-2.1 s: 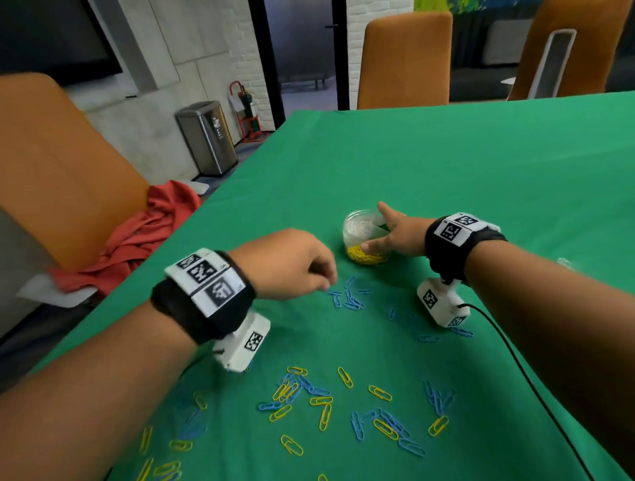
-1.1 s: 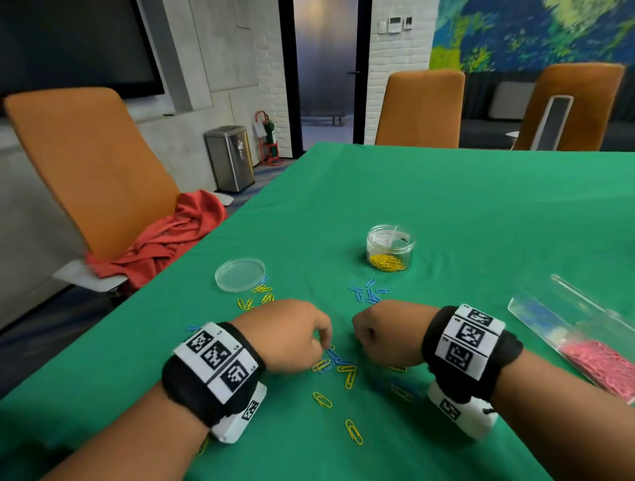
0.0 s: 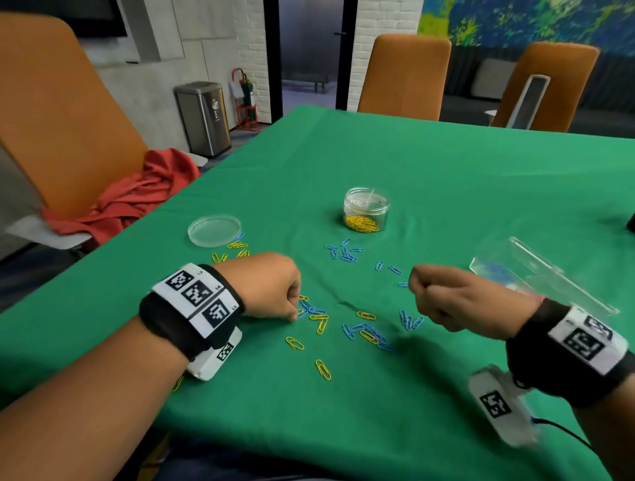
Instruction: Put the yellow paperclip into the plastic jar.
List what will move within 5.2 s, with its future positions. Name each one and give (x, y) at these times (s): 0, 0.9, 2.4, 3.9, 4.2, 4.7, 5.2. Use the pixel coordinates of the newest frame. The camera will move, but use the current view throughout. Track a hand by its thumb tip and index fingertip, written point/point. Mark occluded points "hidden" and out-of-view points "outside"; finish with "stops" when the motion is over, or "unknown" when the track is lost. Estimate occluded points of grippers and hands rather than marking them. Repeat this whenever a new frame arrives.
bunch of yellow paperclips: hidden hidden hidden (434, 280) (435, 276) (455, 274) (456, 274)
yellow paperclip: (322, 369) (322, 369) (322, 369) (320, 337) (318, 343) hidden hidden
left hand: (297, 314)/(289, 308) (288, 281)/(287, 288) (280, 332)/(279, 332) (323, 338)/(316, 318) (320, 342)/(310, 334) (360, 196)/(357, 198) (368, 201)/(372, 202)
right hand: (417, 302)/(423, 303) (360, 316)/(364, 309) (364, 342)/(368, 343) (427, 275)/(431, 271) (434, 271)/(434, 267) (447, 263)/(447, 258) (449, 261)/(445, 255)

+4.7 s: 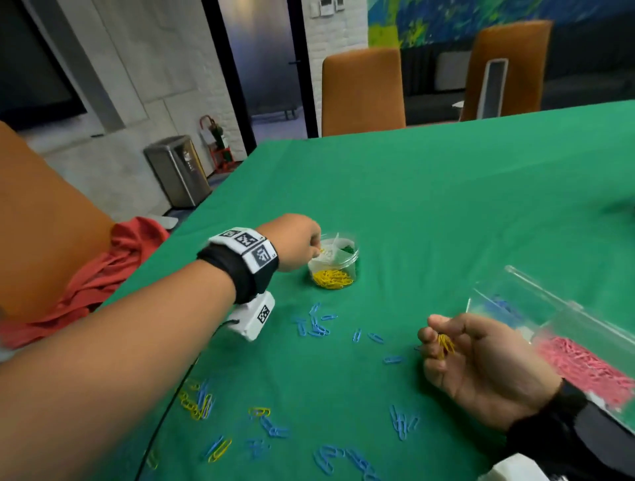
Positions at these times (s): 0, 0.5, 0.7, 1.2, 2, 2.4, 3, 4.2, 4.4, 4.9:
bunch of yellow paperclips: (446, 343) (445, 344) (452, 338) (416, 293) hidden hidden hidden hidden hidden hidden
white paperclips: (134, 412) (134, 412) (134, 412) (134, 412) (134, 412) (134, 412) (134, 412) (133, 416) (131, 415) (153, 377)
left hand: (319, 250)/(317, 251) (329, 253)/(335, 253) (328, 235)/(338, 240) (341, 275)/(333, 226) (343, 275)/(327, 231) (321, 250)/(296, 196) (102, 395)/(116, 385) (125, 421)/(118, 415) (121, 421)/(115, 418) (142, 380)/(135, 387)
right hand: (431, 330)/(431, 320) (433, 328)/(428, 318) (445, 324)/(433, 308) (421, 300)/(408, 285) (343, 238)/(330, 236) (324, 289)/(320, 287) (208, 339)/(182, 340) (198, 358)/(192, 357) (203, 352)/(192, 356) (342, 304)/(341, 303)

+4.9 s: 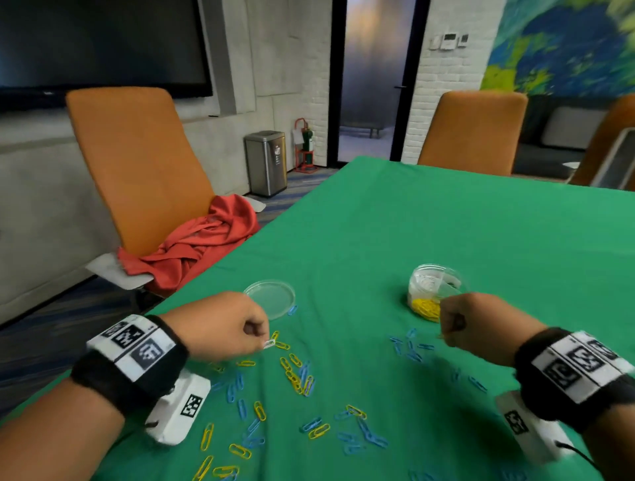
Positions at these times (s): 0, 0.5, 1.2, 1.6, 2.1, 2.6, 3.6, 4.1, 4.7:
white paperclips: (269, 343) (440, 267) hidden hidden hidden hidden hidden hidden hidden
small bunch of yellow paperclips: (292, 375) (292, 375) (292, 375) (292, 375) (292, 375) (292, 375) (389, 286) hidden hidden
left hand: (265, 343)/(257, 346) (435, 265)/(434, 269) (282, 318)/(288, 314) (282, 345)/(287, 342) (267, 326)/(278, 331) (269, 342)/(279, 333) (267, 342)/(283, 346) (269, 343)/(285, 351) (443, 278)/(454, 272)
right hand: (452, 339)/(456, 338) (503, 359)/(493, 353) (500, 362)/(501, 356) (493, 341)/(488, 343) (446, 282)/(442, 291) (343, 330)/(333, 331) (387, 300)/(394, 296) (446, 280)/(439, 274) (429, 313)/(451, 275)

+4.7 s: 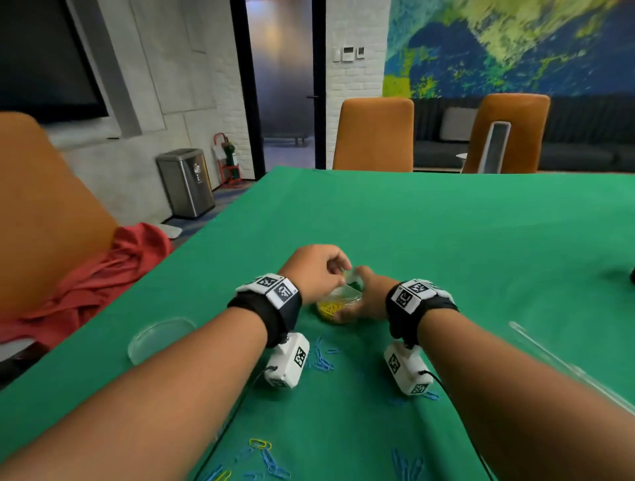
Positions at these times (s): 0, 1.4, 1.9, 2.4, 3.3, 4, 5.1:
left hand: (340, 282)/(348, 274) (52, 473)/(85, 458) (40, 479)/(73, 460) (42, 472)/(55, 461) outside (129, 420)/(108, 430) (188, 409)/(199, 419)
right hand: (334, 318)/(354, 276) outside (226, 467)/(203, 470) (254, 407)/(232, 415) (233, 377)/(231, 367) (249, 431)/(270, 413) (281, 454)/(257, 438)

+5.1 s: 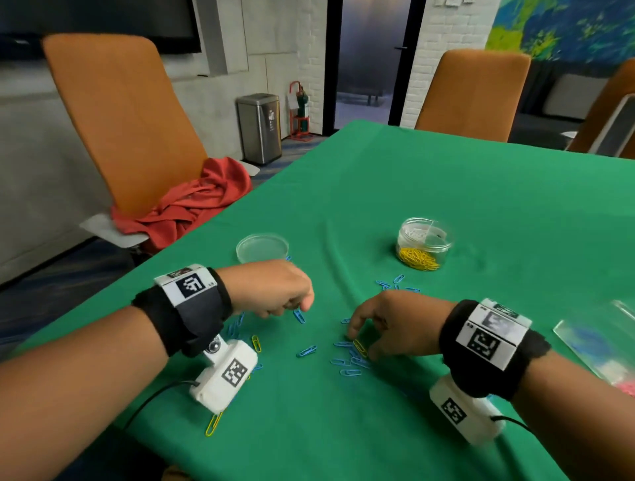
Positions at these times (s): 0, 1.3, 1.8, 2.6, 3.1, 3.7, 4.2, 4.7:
left hand: (301, 296)/(308, 306) (426, 231)/(439, 219) (425, 246)/(412, 199) (427, 245)/(413, 209) (352, 270)/(364, 260) (213, 387)/(224, 377) (191, 351)/(202, 371) (202, 353)/(190, 362)

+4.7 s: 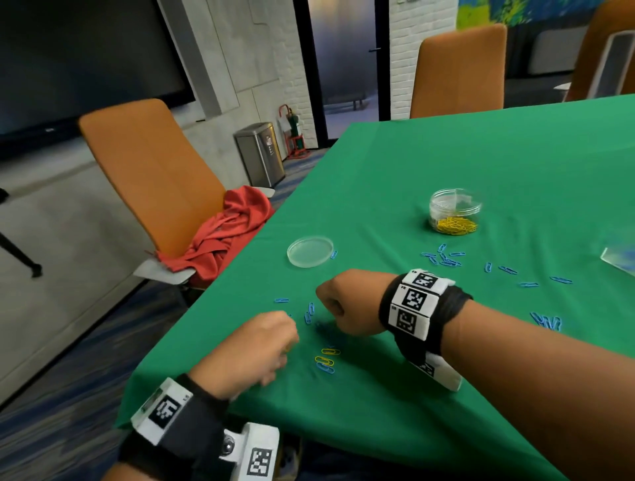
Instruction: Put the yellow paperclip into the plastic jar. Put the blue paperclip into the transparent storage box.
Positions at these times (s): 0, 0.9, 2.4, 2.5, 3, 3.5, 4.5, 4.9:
transparent storage box: (620, 254) (620, 254) (620, 254) (620, 254) (620, 254) (620, 254) outside outside
yellow paperclip: hidden hidden (405, 233) (421, 213) hidden hidden hidden hidden
left hand: (296, 335)/(290, 343) (325, 361)/(324, 350) (397, 236)/(396, 236) (414, 213)/(409, 220) (463, 204)/(469, 200) (457, 197)/(464, 188) (476, 266)/(472, 237) (481, 289)/(493, 290)
right hand: (344, 311)/(339, 312) (337, 345)/(330, 344) (467, 197)/(447, 202) (470, 194)/(449, 193) (467, 210)/(454, 191) (465, 210)/(464, 182) outside (581, 299)/(549, 285)

